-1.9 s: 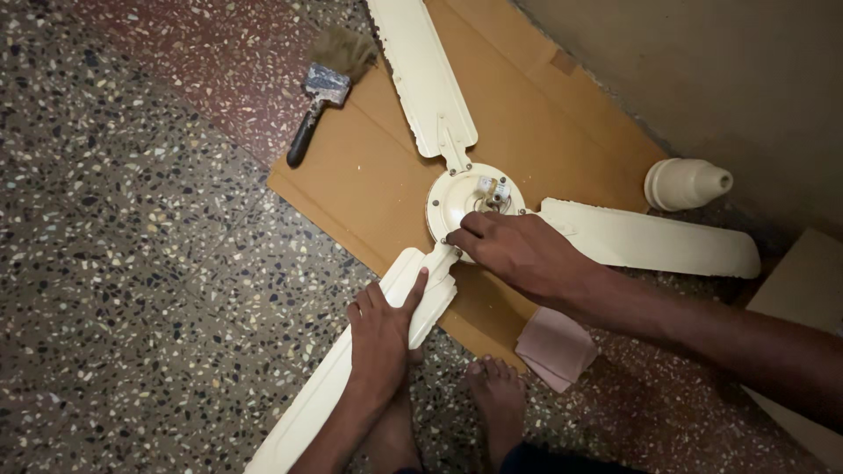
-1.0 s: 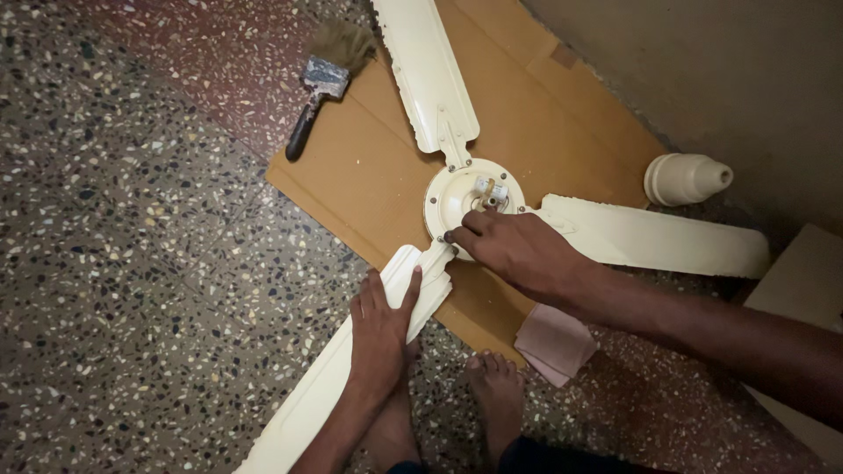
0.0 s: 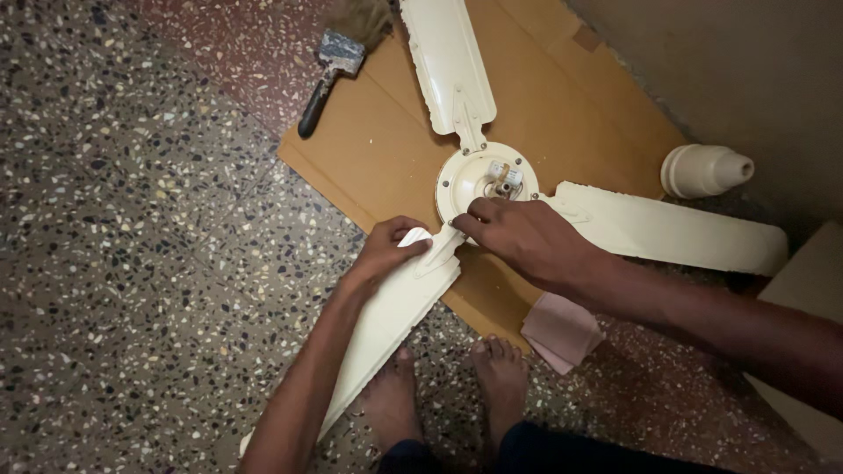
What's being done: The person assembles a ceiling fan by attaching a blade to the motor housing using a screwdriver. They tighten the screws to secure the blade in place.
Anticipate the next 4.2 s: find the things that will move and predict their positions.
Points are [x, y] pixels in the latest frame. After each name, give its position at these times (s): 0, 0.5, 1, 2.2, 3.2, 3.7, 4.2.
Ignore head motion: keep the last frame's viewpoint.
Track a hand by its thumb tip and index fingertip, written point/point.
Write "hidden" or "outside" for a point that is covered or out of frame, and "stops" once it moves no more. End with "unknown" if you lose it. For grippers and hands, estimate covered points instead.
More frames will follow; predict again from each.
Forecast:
right hand: [487, 242]/[463, 222] [479, 243]/[458, 225] [482, 237]/[460, 222] [478, 246]/[449, 224] [459, 240]/[467, 223] [454, 235]/[464, 218] [471, 255]/[456, 234]

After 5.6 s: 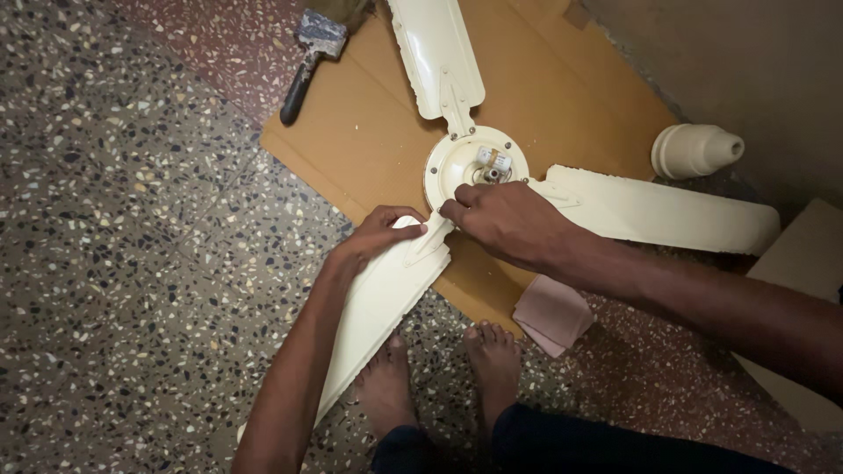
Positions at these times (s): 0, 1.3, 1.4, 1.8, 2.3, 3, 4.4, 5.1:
right hand: [469, 222]/[452, 208] [523, 270]/[497, 248] [518, 269]/[494, 247] [514, 266]/[493, 244] [507, 264]/[490, 241] [509, 260]/[481, 238] [504, 264]/[484, 241] [490, 261]/[492, 244]

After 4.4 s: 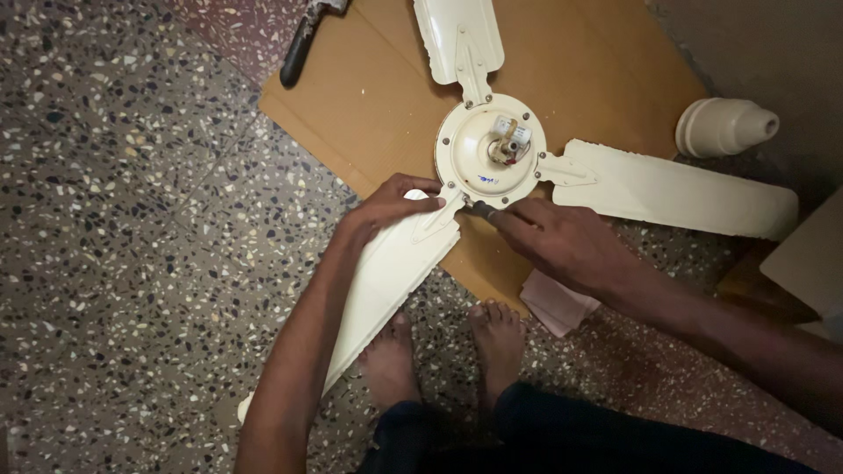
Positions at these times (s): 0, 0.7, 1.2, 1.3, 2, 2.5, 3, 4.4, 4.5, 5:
black-handled screwdriver: [486, 211] [485, 212] [487, 215] [486, 215] [486, 208] [469, 207] [463, 205] stops
right hand: [516, 242]/[496, 216] [501, 238]/[504, 220] [501, 237]/[506, 217] [502, 238]/[503, 218] [504, 228]/[509, 210] [496, 233]/[490, 210] [490, 229]/[466, 197] [459, 210]/[481, 195] [457, 211]/[482, 195] [451, 207]/[481, 194]

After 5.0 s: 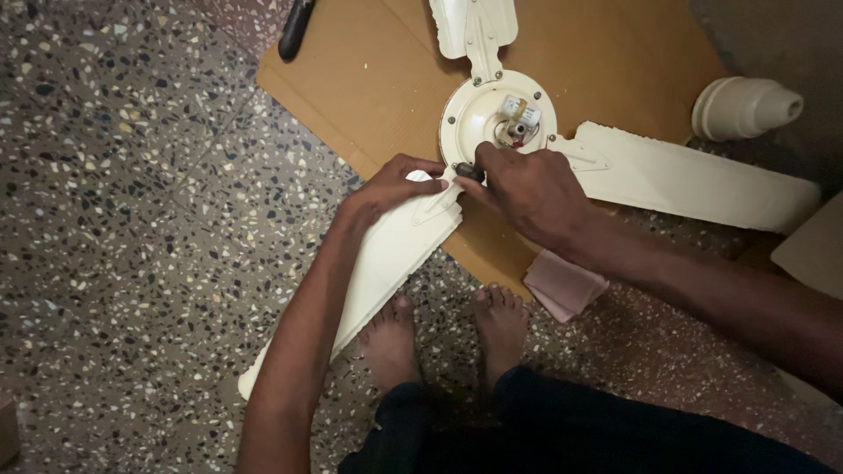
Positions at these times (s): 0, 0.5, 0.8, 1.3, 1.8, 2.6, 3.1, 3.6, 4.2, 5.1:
cream fan blade: [366, 275] [366, 275] [364, 275] [366, 277] [365, 276] [366, 276] [364, 280] [348, 291] [339, 291] [376, 267]
black-handled screwdriver: [472, 172] [480, 172] [482, 173] [488, 230] [488, 230] [495, 180] [497, 245] [528, 274] [493, 221] [487, 183]
left hand: [445, 188]/[446, 174] [446, 187]/[448, 175] [444, 187]/[445, 175] [444, 187]/[444, 174] [444, 187]/[445, 176] [444, 185]/[448, 180] [445, 190]/[446, 174] [511, 252]/[507, 238] [430, 178]/[414, 149] [456, 174]/[461, 162]
right hand: [460, 186]/[491, 172] [462, 175]/[493, 168] [464, 167]/[498, 169] [497, 182]/[498, 165] [510, 268]/[477, 242] [495, 230]/[465, 197] [509, 237]/[500, 232] [521, 215]/[515, 208] [500, 204]/[513, 193] [515, 203]/[502, 179]

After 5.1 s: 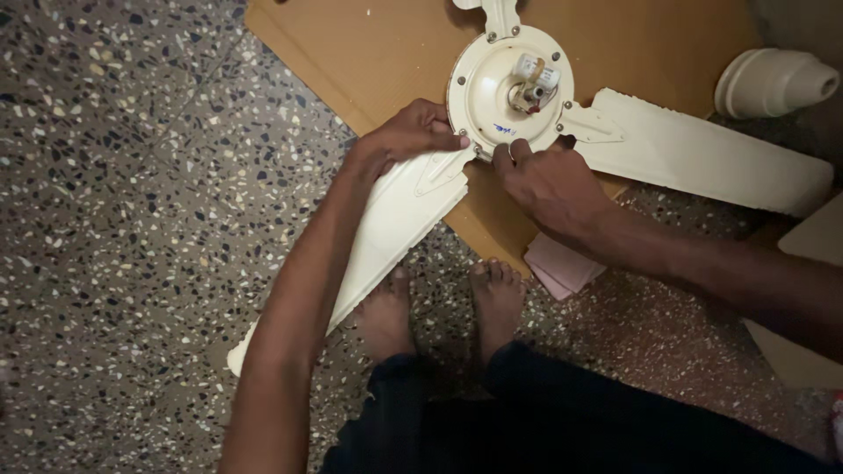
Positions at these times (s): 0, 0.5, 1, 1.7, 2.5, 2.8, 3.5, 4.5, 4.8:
black-handled screwdriver: [527, 149] [510, 145] [510, 142] [507, 147] [484, 159] [482, 158] [491, 158] [487, 152] [472, 154]
right hand: [526, 180]/[516, 153] [522, 177]/[512, 157] [518, 178]/[511, 154] [513, 178]/[504, 150] [492, 165]/[512, 169] [488, 165]/[513, 169] [526, 170]/[516, 147] [510, 170]/[497, 139] [485, 167]/[499, 150]

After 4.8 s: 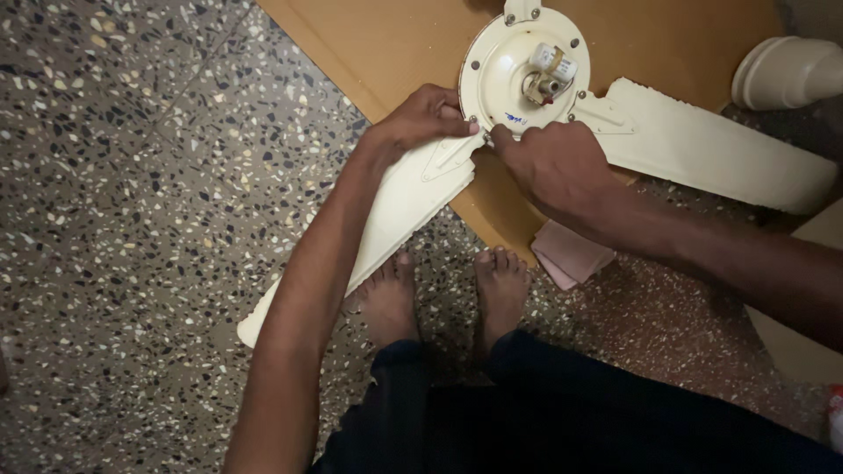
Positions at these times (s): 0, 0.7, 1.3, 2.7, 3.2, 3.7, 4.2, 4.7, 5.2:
black-handled screwdriver: [515, 137] [502, 143] [497, 132] [514, 143] [506, 146] [502, 146] [507, 147] [502, 146] [499, 146]
right hand: [498, 161]/[512, 144] [506, 154]/[514, 139] [494, 146]/[509, 124] [516, 151]/[524, 136] [512, 158]/[517, 145] [510, 156]/[513, 142] [516, 152]/[517, 137] [514, 155]/[514, 137] [503, 153]/[507, 135]

